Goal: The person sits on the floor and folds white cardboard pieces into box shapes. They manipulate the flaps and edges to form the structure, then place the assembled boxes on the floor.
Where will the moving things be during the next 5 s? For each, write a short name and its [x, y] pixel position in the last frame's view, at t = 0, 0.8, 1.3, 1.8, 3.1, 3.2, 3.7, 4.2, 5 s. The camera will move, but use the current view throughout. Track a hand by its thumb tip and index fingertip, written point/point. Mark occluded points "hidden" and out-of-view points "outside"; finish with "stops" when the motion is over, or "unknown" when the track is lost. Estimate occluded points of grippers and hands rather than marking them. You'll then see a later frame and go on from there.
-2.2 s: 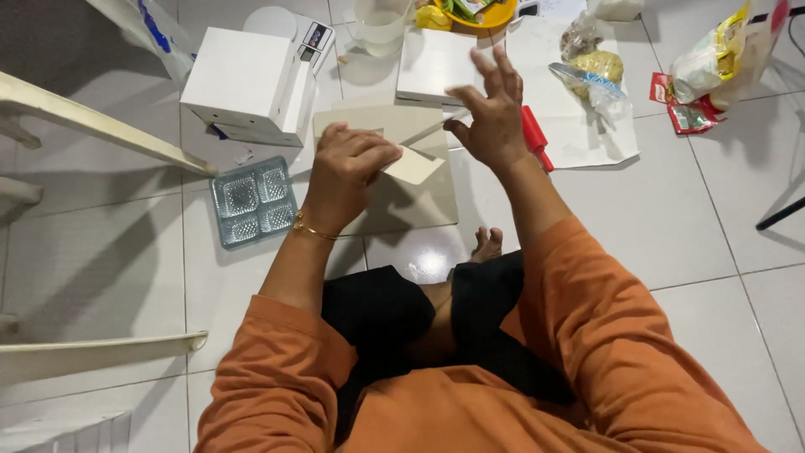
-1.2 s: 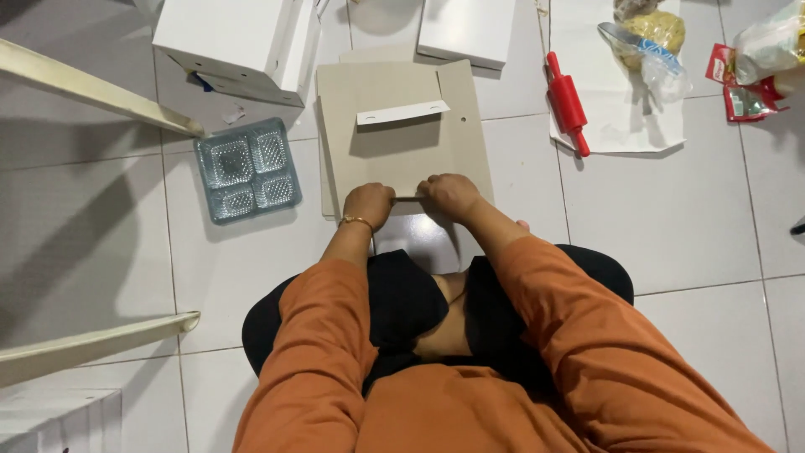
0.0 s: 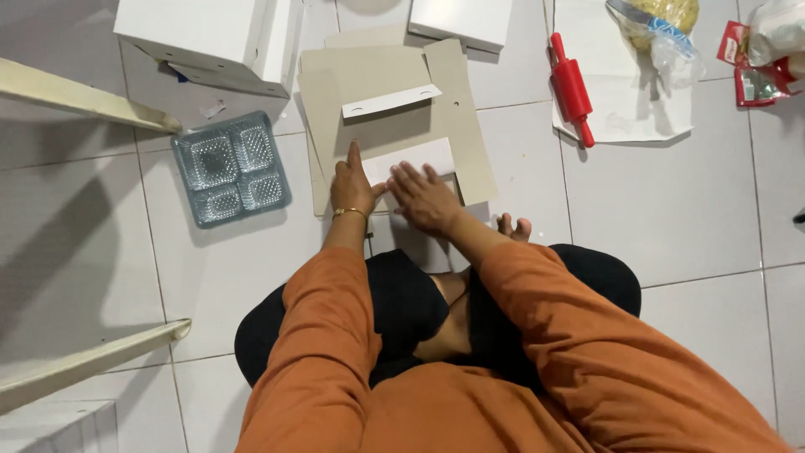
white and tan cardboard box blank: [396, 132] [393, 135] [410, 112] [360, 127] [402, 151] [404, 151] [416, 154] [421, 82] [438, 132]
left hand: [386, 187]/[352, 144] [369, 195]/[348, 150] [382, 175]/[360, 138] [257, 140]/[322, 105] [398, 125]/[365, 101] [396, 125]/[359, 78] [406, 126]/[400, 130] [310, 117]/[261, 86] [424, 86]/[369, 2]
right hand: [395, 209]/[389, 183] [432, 185]/[449, 146] [468, 132]/[467, 124] [466, 139]/[462, 150] [405, 134]/[403, 110] [408, 134]/[404, 115] [415, 129]/[413, 128] [547, 43]/[532, 62] [465, 89]/[459, 62]

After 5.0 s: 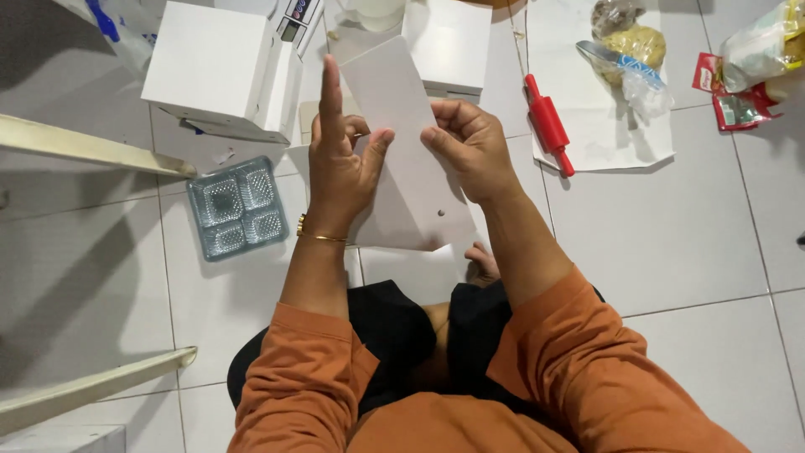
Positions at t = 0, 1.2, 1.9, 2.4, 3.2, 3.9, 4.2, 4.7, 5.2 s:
white and tan cardboard box blank: [402, 170] [404, 180] [403, 169] [394, 144] [390, 171] [401, 177] [409, 182] [378, 142] [391, 166]
left hand: [389, 130]/[327, 67] [404, 148]/[410, 144] [370, 138]/[363, 145] [383, 158]/[367, 146] [379, 167]/[390, 144] [402, 150]/[402, 147] [407, 136]/[407, 128] [292, 140]/[232, 117] [362, 141]/[344, 104]
right hand: [424, 132]/[420, 109] [416, 139]/[418, 139] [470, 100]/[475, 103] [420, 138]/[418, 139] [401, 151]/[408, 105] [403, 153]/[400, 151] [421, 139]/[419, 144] [486, 95]/[475, 109] [413, 142]/[413, 140]

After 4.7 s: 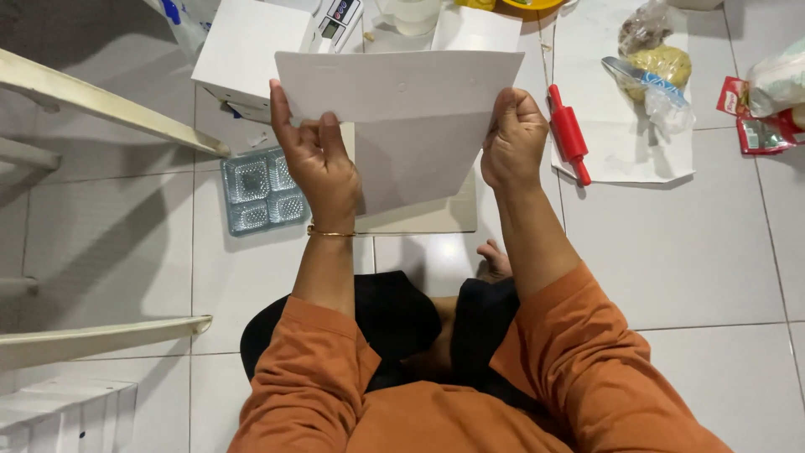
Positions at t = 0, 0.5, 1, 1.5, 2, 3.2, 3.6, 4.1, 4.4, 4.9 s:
white and tan cardboard box blank: [405, 126] [415, 149] [420, 167] [418, 170] [400, 198] [408, 145] [413, 148] [397, 131] [391, 128] [460, 85]
left hand: [328, 116]/[277, 89] [391, 122]/[378, 86] [424, 136]/[416, 110] [417, 156]/[399, 124] [402, 160]/[395, 142] [406, 152]/[405, 150] [412, 155]/[409, 159] [325, 124]/[328, 133] [308, 128]/[313, 132] [386, 154]/[362, 134]
right hand: [510, 90]/[498, 103] [438, 129]/[438, 128] [444, 123]/[443, 121] [452, 116]/[450, 118] [428, 145]/[429, 134] [416, 149]/[419, 129] [430, 138]/[429, 139] [459, 129]/[498, 64] [419, 150]/[427, 113] [428, 136]/[413, 128]

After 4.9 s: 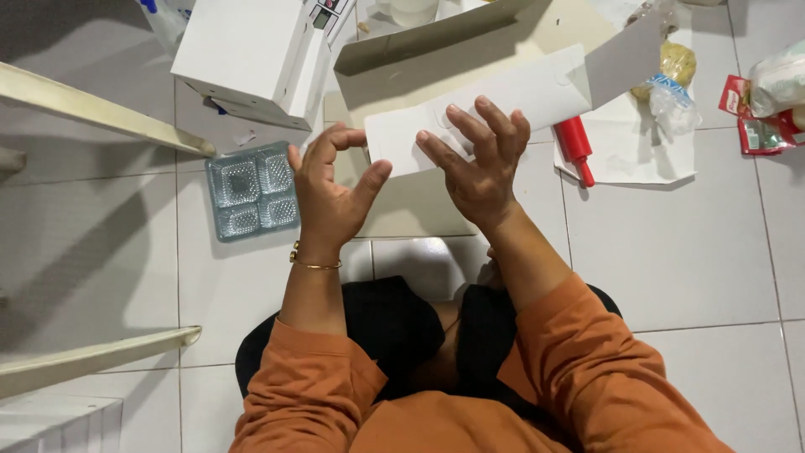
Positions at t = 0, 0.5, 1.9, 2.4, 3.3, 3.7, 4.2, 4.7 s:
white and tan cardboard box blank: [472, 88] [422, 150] [418, 222] [401, 157] [387, 156] [410, 196] [404, 203] [393, 212]
left hand: [391, 164]/[363, 140] [387, 155]/[382, 139] [356, 162]/[359, 178] [336, 155]/[343, 158] [363, 188]/[347, 161] [395, 214]/[399, 201] [365, 192]/[372, 161] [366, 191]/[385, 177]
right hand: [434, 141]/[419, 134] [451, 118]/[472, 90] [396, 179]/[388, 156] [429, 163]/[429, 149] [422, 180]/[406, 184] [410, 191]/[412, 182] [407, 193]/[413, 198] [371, 202]/[389, 210]

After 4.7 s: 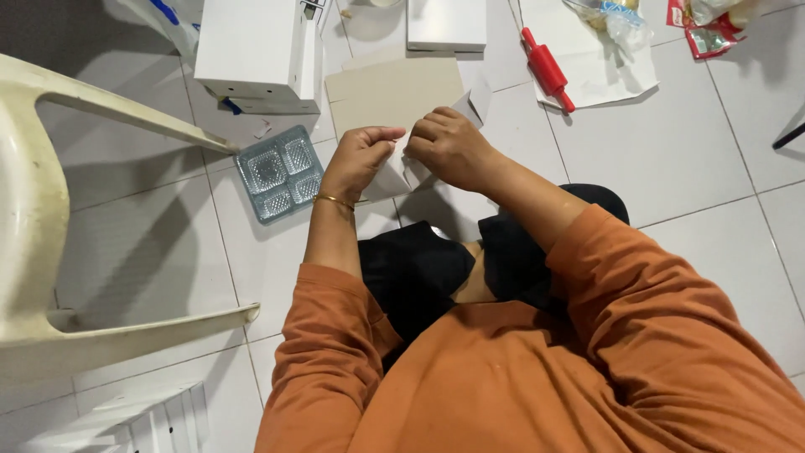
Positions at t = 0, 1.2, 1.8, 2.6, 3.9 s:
white and tan cardboard box blank: [418, 157] [435, 131] [459, 116] [454, 123] [428, 121]
left hand: [391, 146]/[403, 132] [410, 115]/[428, 72] [450, 94]/[443, 36] [441, 91]/[444, 62] [423, 105]/[415, 81]
right hand: [402, 147]/[416, 153] [432, 110]/[440, 109] [472, 85]/[460, 86] [463, 91]/[462, 88] [415, 107]/[413, 84]

